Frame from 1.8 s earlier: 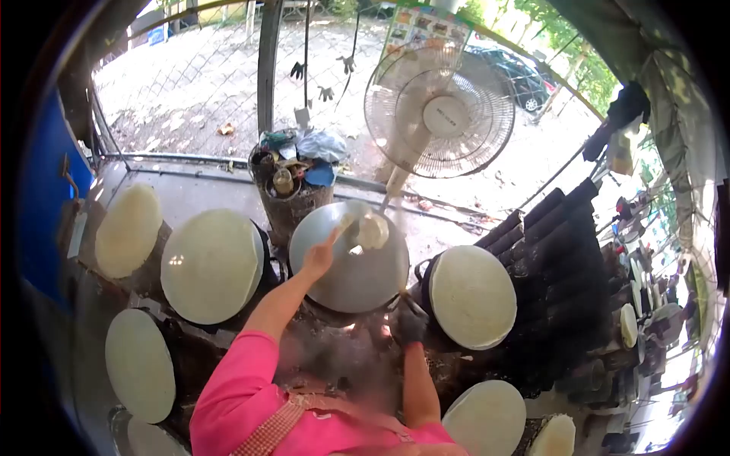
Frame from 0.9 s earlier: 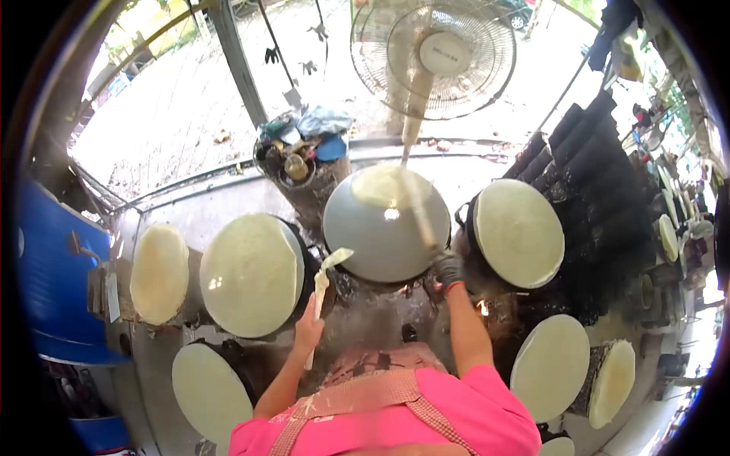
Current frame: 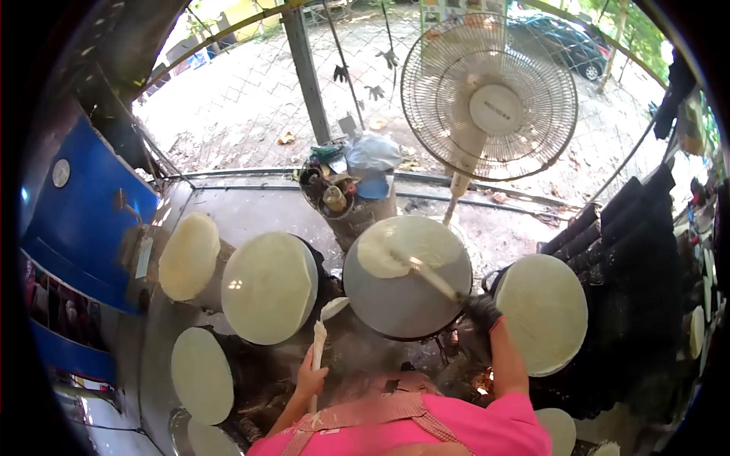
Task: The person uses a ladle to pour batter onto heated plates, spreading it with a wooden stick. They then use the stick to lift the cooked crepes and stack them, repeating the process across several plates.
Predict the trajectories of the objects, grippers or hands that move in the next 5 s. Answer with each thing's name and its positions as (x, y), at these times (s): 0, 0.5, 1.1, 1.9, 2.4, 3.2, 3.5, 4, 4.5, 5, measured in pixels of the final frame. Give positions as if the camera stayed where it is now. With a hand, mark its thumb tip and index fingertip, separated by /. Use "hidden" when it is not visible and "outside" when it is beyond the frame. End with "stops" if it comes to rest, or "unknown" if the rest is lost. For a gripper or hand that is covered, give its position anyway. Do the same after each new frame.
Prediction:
metal ladle with pale handle: (321, 334) (310, 359) (304, 376) (274, 391) (253, 413) (297, 400) (309, 395) (283, 396) (295, 378) (356, 321)
long flat wooden stick: (431, 276) (408, 241) (409, 294) (421, 340) (371, 347) (379, 322) (451, 261) (440, 300) (417, 290) (431, 321)
left hand: (326, 369)/(317, 344) (320, 392)/(309, 371) (317, 407)/(302, 390) (279, 420)/(272, 400) (252, 441)/(256, 427) (288, 423)/(296, 415) (303, 422)/(307, 408) (281, 415)/(290, 408) (290, 389)/(298, 387) (368, 336)/(361, 336)
right hand: (459, 298)/(456, 300) (448, 272)/(445, 271) (454, 288)/(456, 290) (442, 386)/(444, 382) (386, 377)/(390, 378) (416, 364)/(423, 364) (463, 299)/(467, 303) (434, 345)/(437, 345) (449, 334)/(453, 333) (442, 362)/(447, 365)

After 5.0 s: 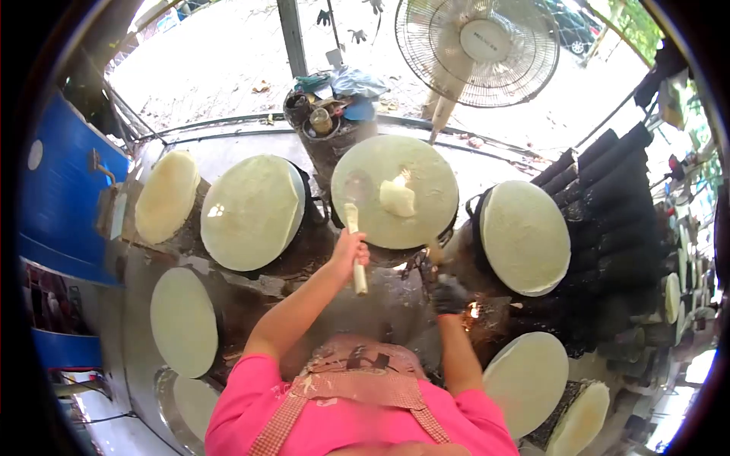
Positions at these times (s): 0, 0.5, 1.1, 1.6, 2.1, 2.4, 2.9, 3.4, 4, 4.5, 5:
metal ladle with pale handle: (352, 220) (309, 283) (277, 372) (246, 389) (226, 380) (214, 375) (194, 376) (189, 427) (228, 448) hidden outside
long flat wooden stick: (424, 228) (362, 222) (250, 280) (186, 145) (114, 189) (110, 114) (189, 136) (150, 263) (212, 417) (128, 441) (186, 440)
large round thin crepe: (252, 212) (252, 212) (252, 212) (229, 187) (190, 153) (150, 163) (170, 198) stops
left hand: (365, 235)/(357, 237) (307, 293)/(314, 291) (281, 378)/(286, 376) (250, 396)/(262, 399) (233, 388)/(237, 386) (225, 387)/(224, 379) (201, 387)/(200, 379) (198, 435)/(194, 424) (227, 445)/(229, 447) unknown
right hand: (438, 271)/(443, 274) (395, 295)/(403, 281) (296, 241)/(284, 235) (244, 148)/(249, 145) (131, 147)/(135, 142) (129, 129)/(130, 130) (191, 165)/(192, 170) (164, 251)/(164, 246) (205, 400)/(201, 388) (136, 423)/(131, 415) (190, 430)/(189, 424)

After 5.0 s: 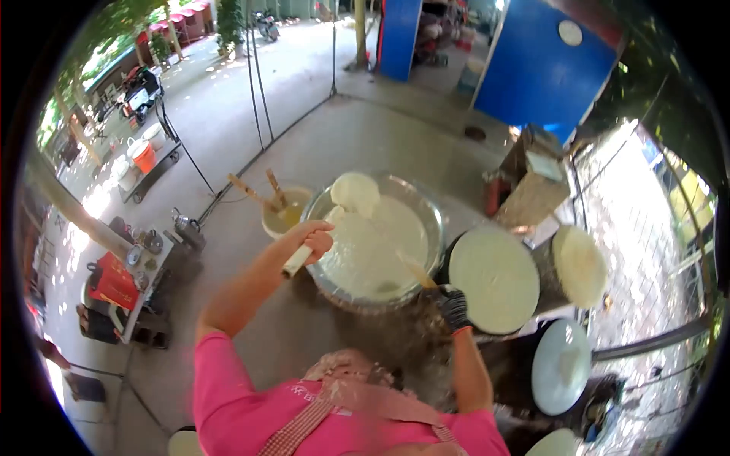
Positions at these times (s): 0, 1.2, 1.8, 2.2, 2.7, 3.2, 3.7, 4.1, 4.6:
metal ladle with pale handle: (330, 220) (565, 379) (592, 351) (600, 337) (548, 339) (549, 344) (527, 356) (506, 357) (503, 363)
long flat wooden stick: (411, 266) (537, 425) (575, 390) (574, 371) (578, 392) (576, 365) (576, 375) (581, 367) (583, 349)
left hand: (328, 222)/(326, 228) (556, 383)/(559, 386) (578, 356)/(591, 348) (586, 341)/(600, 331) (531, 347)/(542, 335) (534, 359)/(541, 344) (516, 378)/(518, 360) (495, 381)/(498, 364) (495, 388)/(496, 372)
right hand: (433, 291)/(435, 288) outside (558, 419)/(558, 417) (561, 394)/(559, 398) (565, 410)/(562, 405) (559, 399)/(561, 395) (566, 403)/(568, 398) (580, 394)/(579, 390) (583, 382)/(580, 382)

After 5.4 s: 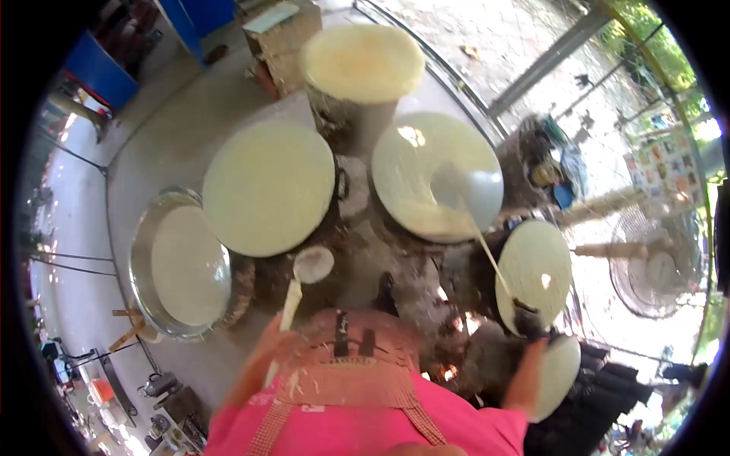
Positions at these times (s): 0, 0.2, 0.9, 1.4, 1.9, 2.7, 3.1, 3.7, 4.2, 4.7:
metal ladle with pale handle: (292, 300) (281, 315) (271, 335) (309, 323) (340, 311) (304, 296) (324, 254) (408, 213) (372, 295) (465, 376)
long flat wooden stick: (486, 249) (408, 244) (459, 233) (434, 223) (483, 218) (452, 203) (462, 193) (431, 216) (461, 253) (539, 358)
left hand: (292, 334)/(287, 307) (277, 347)/(279, 321) (265, 370)/(274, 347) (296, 354)/(310, 342) (333, 343)/(338, 322) (297, 319)/(296, 313) (316, 270)/(307, 283) (407, 225)/(403, 226) (361, 308)/(378, 305) (446, 383)/(453, 389)
right hand: (519, 290)/(516, 290) (417, 288)/(418, 286) (441, 289)/(440, 293) (440, 269)/(438, 269) (475, 263)/(476, 263) (457, 261)/(456, 255) (484, 240)/(484, 239) (441, 276)/(442, 278) (442, 334)/(460, 327) (506, 400)/(509, 403)

